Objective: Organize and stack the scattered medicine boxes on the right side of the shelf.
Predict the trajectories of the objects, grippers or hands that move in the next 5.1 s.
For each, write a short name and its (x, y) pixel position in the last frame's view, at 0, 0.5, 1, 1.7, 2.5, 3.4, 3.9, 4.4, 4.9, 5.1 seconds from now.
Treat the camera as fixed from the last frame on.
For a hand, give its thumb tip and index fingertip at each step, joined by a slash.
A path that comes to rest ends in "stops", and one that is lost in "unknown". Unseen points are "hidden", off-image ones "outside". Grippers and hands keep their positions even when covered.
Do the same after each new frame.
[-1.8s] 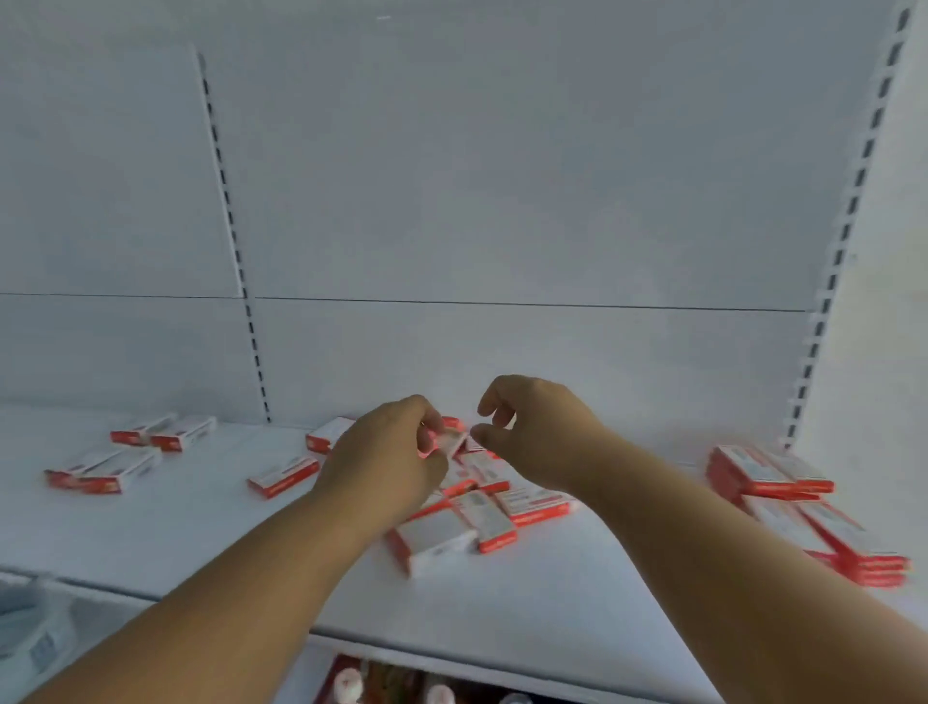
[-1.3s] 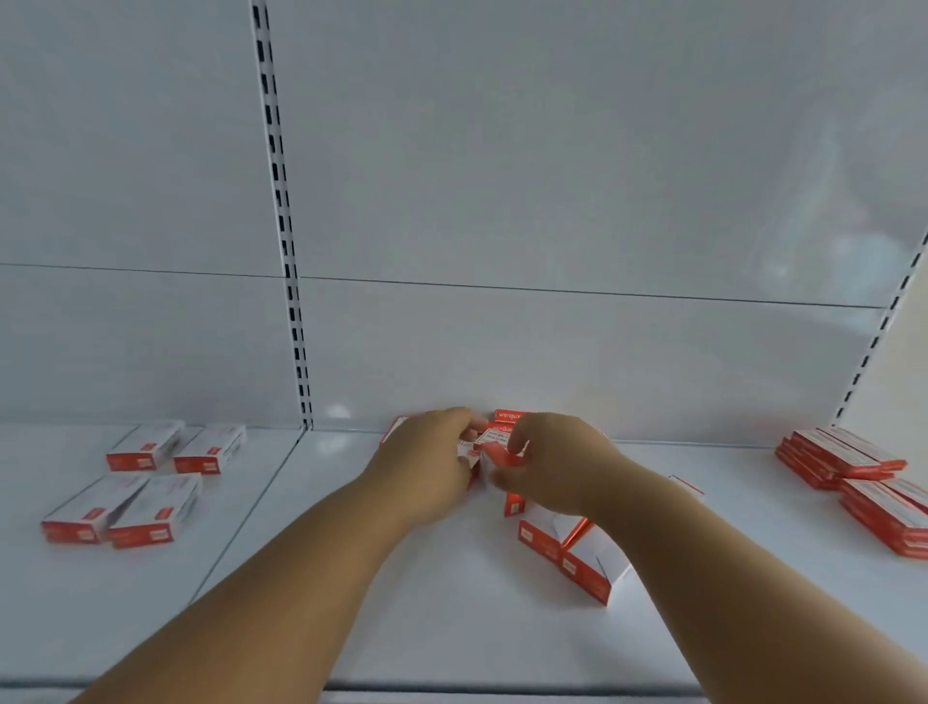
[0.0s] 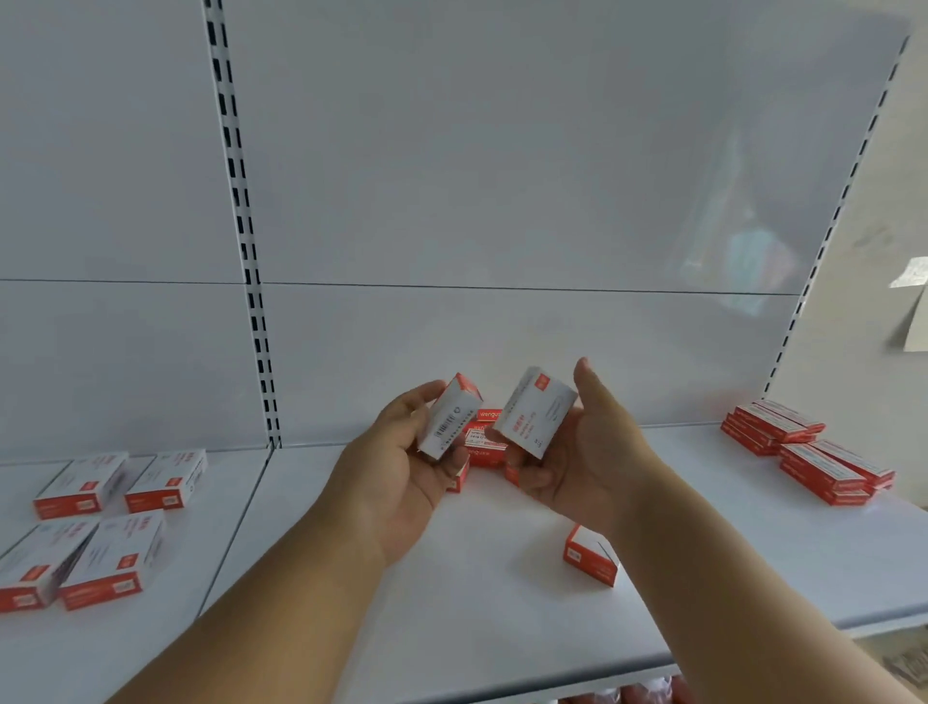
white box with orange ends: (450, 417) (417, 404) (113, 431) (85, 466) stops
white box with orange ends: (535, 411) (486, 403) (196, 416) (149, 462) stops
slim red and white box: (458, 476) (458, 476) (458, 476) (458, 476) (369, 521) (460, 392) (639, 394) (839, 437) (830, 457) (830, 457)
slim red and white box: hidden hidden hidden hidden (468, 441) (517, 369) (728, 378) (876, 434) (881, 451) (876, 449)
left hand: (437, 406)/(455, 391) (389, 374)/(425, 402) (107, 414)/(107, 435) (89, 431)/(63, 439) (388, 480)/(371, 462) (465, 389)/(464, 370) (634, 395)/(634, 375) (831, 442)/(834, 436) (821, 427)/(804, 418) (798, 433)/(795, 423)
right hand: (575, 356)/(508, 402) (503, 386)/(488, 399) (222, 394)/(208, 397) (168, 418)/(194, 413) (467, 440)/(462, 423) (515, 410)/(507, 373) (717, 376)/(712, 378) (841, 413)/(858, 417) (823, 408)/(833, 404) (790, 403)/(793, 397)

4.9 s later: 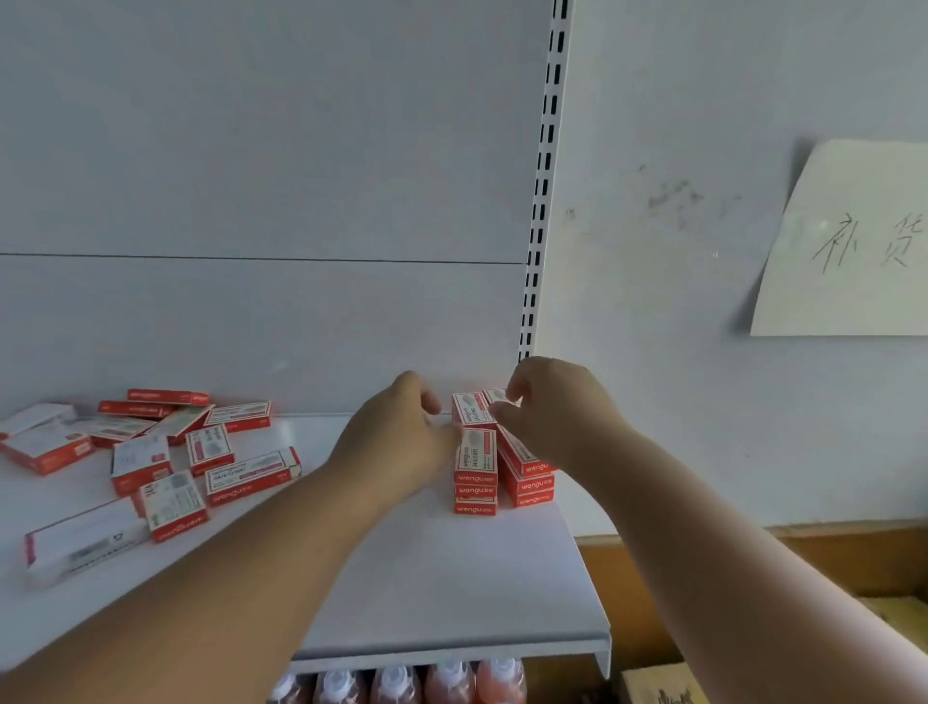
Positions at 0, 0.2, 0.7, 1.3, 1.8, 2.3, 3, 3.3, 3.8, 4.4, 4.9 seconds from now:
white box with orange ends: (87, 540) (87, 540) (110, 536) (6, 437) outside outside outside outside stops
white box with orange ends: (141, 462) (141, 462) (141, 462) (141, 462) (89, 417) outside outside outside stops
slim red and white box: (168, 396) (168, 396) (168, 396) (168, 396) (168, 396) (168, 396) (168, 396) (168, 396) (158, 387) (144, 376) (61, 359)
left hand: (462, 419)/(439, 408) (397, 426)/(387, 414) (103, 512)/(98, 489) outside outside/(12, 410) outside outside outside outside (100, 358)/(106, 375) (45, 376)/(26, 357)
right hand: (495, 398)/(511, 393) (415, 389)/(434, 384) (151, 439)/(147, 441) (114, 432)/(129, 435) (55, 426)/(91, 419) outside outside outside outside (185, 382)/(194, 380) (124, 412)/(161, 406)

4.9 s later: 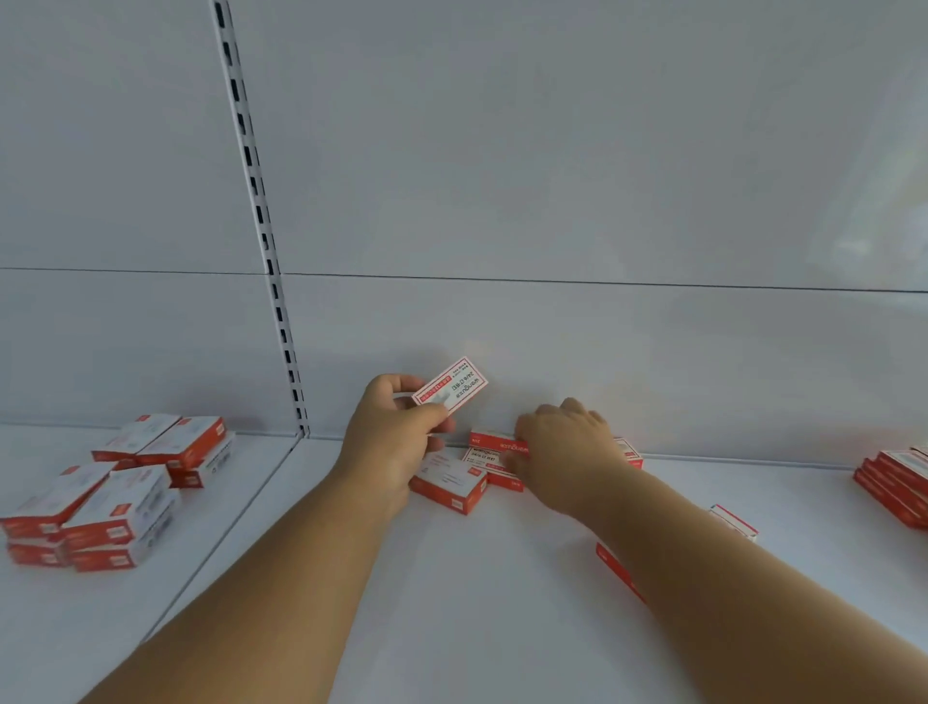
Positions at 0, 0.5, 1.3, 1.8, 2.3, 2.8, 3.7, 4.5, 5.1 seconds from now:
slim red and white box: (450, 386) (451, 386) (858, 451) outside (926, 464) outside outside stops
slim red and white box: (497, 443) (511, 372) outside outside outside stops
slim red and white box: (618, 569) (618, 569) (618, 569) (618, 569) (618, 569) (618, 569) (624, 564) (562, 457) (832, 503)
slim red and white box: (734, 523) (734, 523) (734, 523) (734, 523) (734, 523) (734, 523) (702, 534) (628, 488) outside
left hand: (439, 404)/(424, 383) (460, 388)/(449, 367) (861, 462)/(863, 433) outside outside/(898, 466) (772, 481)/(768, 470) (639, 596)/(625, 546) (585, 476)/(576, 449) (811, 519)/(828, 493)
right hand: (502, 445)/(520, 438) (514, 407)/(538, 401) outside outside outside (831, 421)/(844, 422) (719, 578)/(721, 534) (657, 466)/(631, 470) outside

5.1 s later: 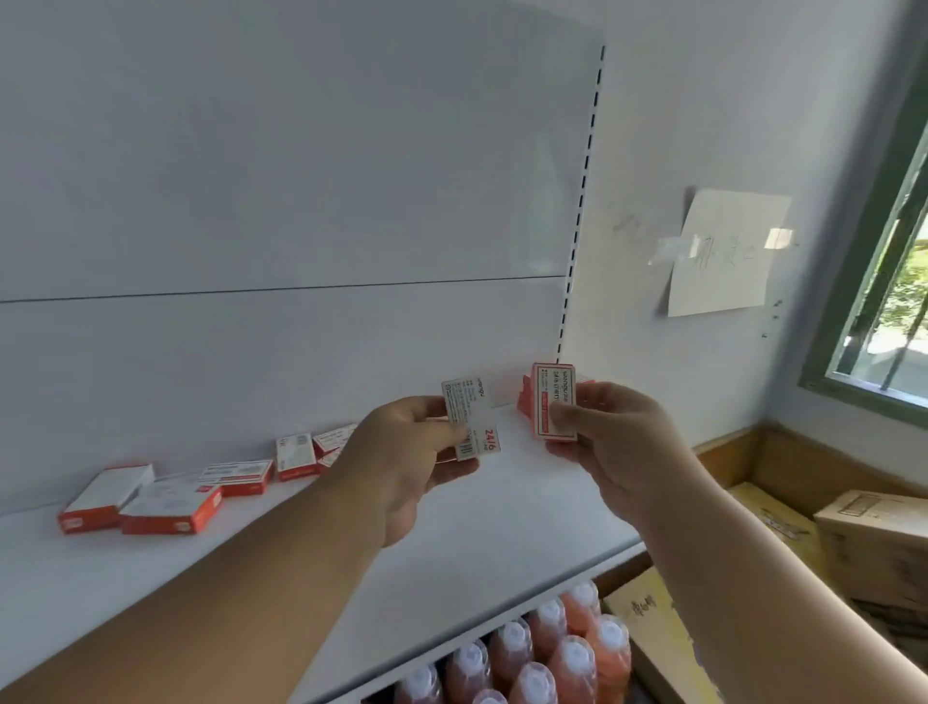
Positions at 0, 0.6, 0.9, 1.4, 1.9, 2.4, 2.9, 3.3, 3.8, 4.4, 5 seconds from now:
slim red and white box: (471, 417) (581, 372) (586, 373) (591, 406) stops
slim red and white box: (554, 401) (622, 376) (629, 372) (616, 399) stops
slim red and white box: (356, 468) (356, 468) (356, 468) (356, 468) (356, 468) (344, 459) (253, 427) (253, 448) (245, 439) (415, 356) (549, 374)
slim red and white box: (336, 438) (336, 438) (336, 438) (336, 438) (336, 438) (336, 438) (336, 438) (338, 446) (342, 410) (472, 332) (582, 364)
left hand: (461, 431)/(468, 411) (585, 363)/(592, 365) (579, 365)/(592, 367) (589, 402)/(582, 397) (563, 397)/(549, 404) (292, 468)/(296, 463) (239, 445)/(234, 427) (247, 468)/(258, 439) (248, 447)/(254, 430) (419, 369)/(416, 351) (551, 370)/(544, 371)
right hand: (548, 413)/(549, 399) (625, 382)/(633, 365) (634, 373)/(650, 372) (623, 389)/(633, 395) (582, 368)/(586, 367) (344, 472)/(358, 454) (326, 418)/(324, 382) (353, 444)/(361, 440) (343, 418)/(329, 418) (473, 341)/(472, 329) (575, 360)/(583, 361)

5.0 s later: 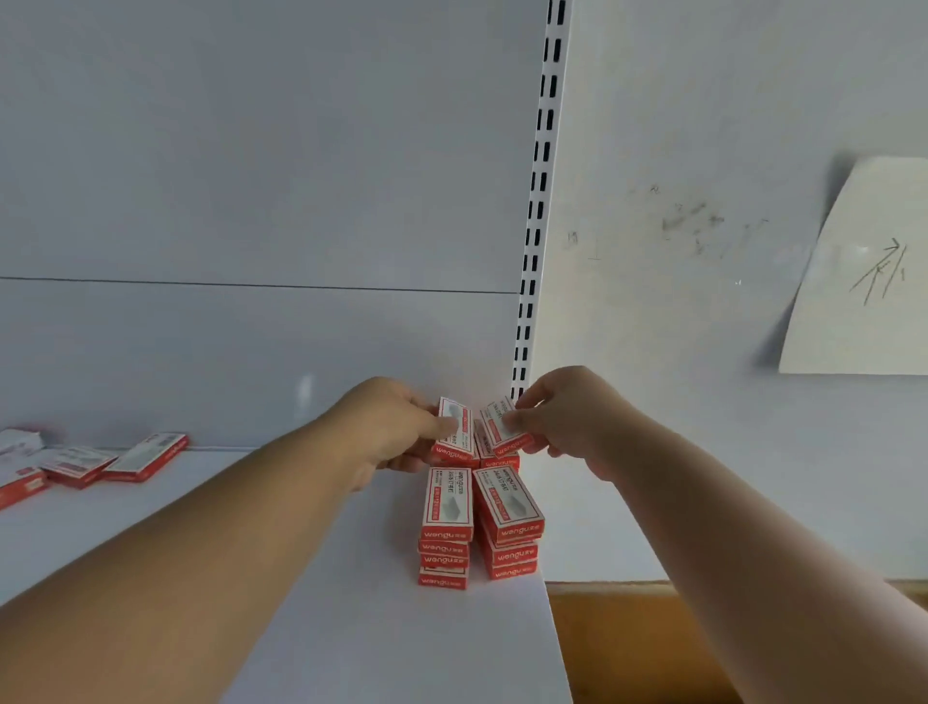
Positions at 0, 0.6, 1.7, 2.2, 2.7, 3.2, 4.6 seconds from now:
slim red and white box: (502, 427) hidden (283, 428) (283, 428) hidden hidden hidden
slim red and white box: (74, 463) (74, 463) (53, 429) outside (13, 478) (431, 509) (273, 522)
slim red and white box: (146, 456) (146, 456) (127, 468) (76, 404) (169, 478) (544, 470) hidden
left hand: (454, 426)/(449, 424) (360, 430)/(348, 423) (66, 436)/(45, 425) (1, 425)/(20, 395) (93, 469)/(90, 426) (432, 504)/(425, 458) outside
right hand: (502, 417)/(518, 421) (399, 396)/(417, 373) (121, 466)/(142, 462) (57, 425)/(42, 399) (147, 498)/(154, 435) (544, 479)/(523, 464) outside

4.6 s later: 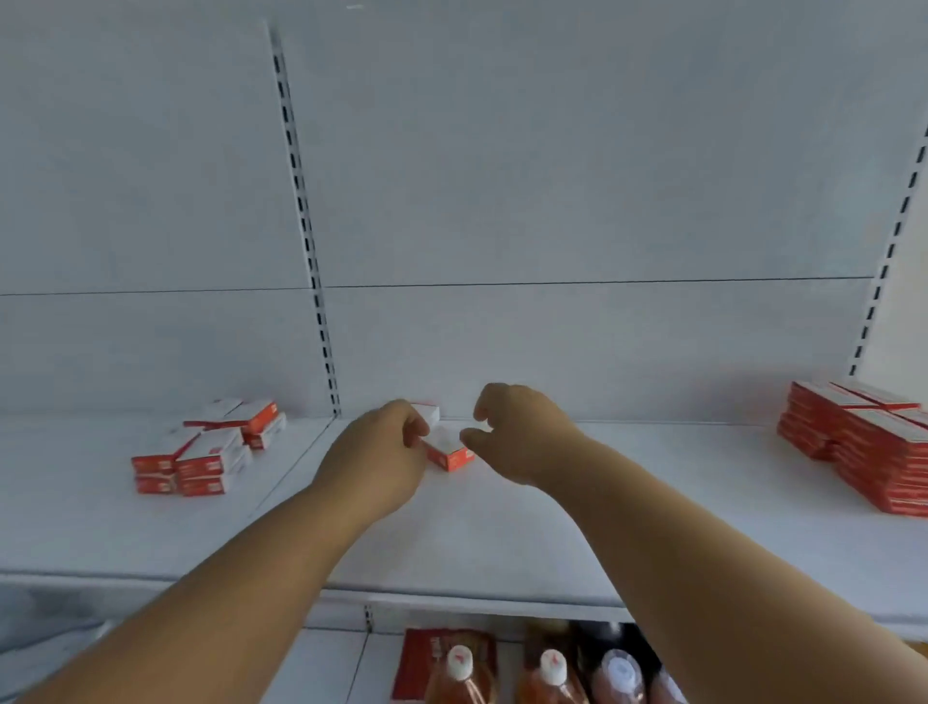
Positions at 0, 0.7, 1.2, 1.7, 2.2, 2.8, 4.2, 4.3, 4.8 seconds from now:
white box with orange ends: (167, 449) (167, 449) (167, 449) (167, 449) (167, 449) (167, 449) (370, 472) (402, 466) (426, 493)
white box with orange ends: (210, 450) (210, 450) (210, 450) (210, 450) (210, 450) (210, 450) (437, 476) (477, 467) (506, 479)
white box with orange ends: (425, 415) (425, 412) (413, 389) (347, 355) (192, 385) (206, 399) stops
white box with orange ends: (448, 449) (474, 373) (460, 384) (396, 352) (234, 383) (242, 399) stops
left hand: (415, 438)/(426, 434) (419, 416)/(422, 401) (400, 390)/(421, 385) (335, 364)/(341, 350) (188, 380)/(180, 383) (178, 397)/(154, 414) (353, 490)/(357, 476) (391, 485)/(391, 469) (408, 476)/(419, 469)
right hand: (463, 429)/(479, 415) (460, 381)/(481, 373) (442, 401)/(470, 383) (400, 351)/(415, 352) (247, 366)/(250, 379) (198, 403)/(224, 408) (418, 525)/(439, 460) (464, 513)/(477, 448) (498, 504)/(506, 465)

